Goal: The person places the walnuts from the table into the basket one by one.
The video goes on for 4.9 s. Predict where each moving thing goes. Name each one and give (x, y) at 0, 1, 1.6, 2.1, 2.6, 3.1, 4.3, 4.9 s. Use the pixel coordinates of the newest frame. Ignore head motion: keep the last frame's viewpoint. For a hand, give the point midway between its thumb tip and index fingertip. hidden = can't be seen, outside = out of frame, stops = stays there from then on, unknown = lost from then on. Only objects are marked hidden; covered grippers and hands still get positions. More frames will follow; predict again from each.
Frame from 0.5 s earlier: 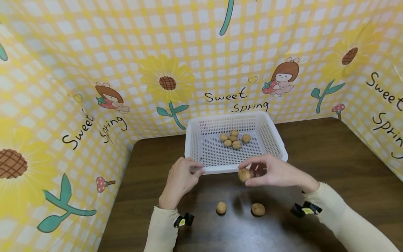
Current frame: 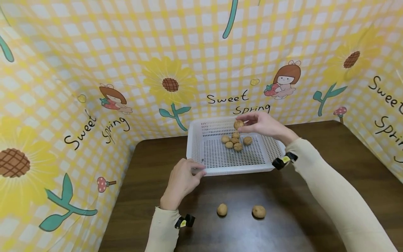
light brown walnut: (239, 125) (242, 139) stops
light brown walnut: (259, 211) (259, 211) (259, 211) (259, 211) (259, 211) (256, 212) (230, 136) (229, 134)
right hand: (230, 125) (234, 137) (229, 128) (235, 179) (246, 207) (247, 212) (222, 136) (220, 132)

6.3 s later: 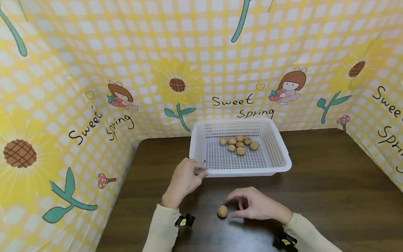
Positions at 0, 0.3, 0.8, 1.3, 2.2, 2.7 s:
light brown walnut: (222, 211) (222, 211) (222, 213) (223, 211) (243, 130) (246, 140)
right hand: (222, 205) (219, 210) (215, 214) (216, 209) (235, 130) (239, 139)

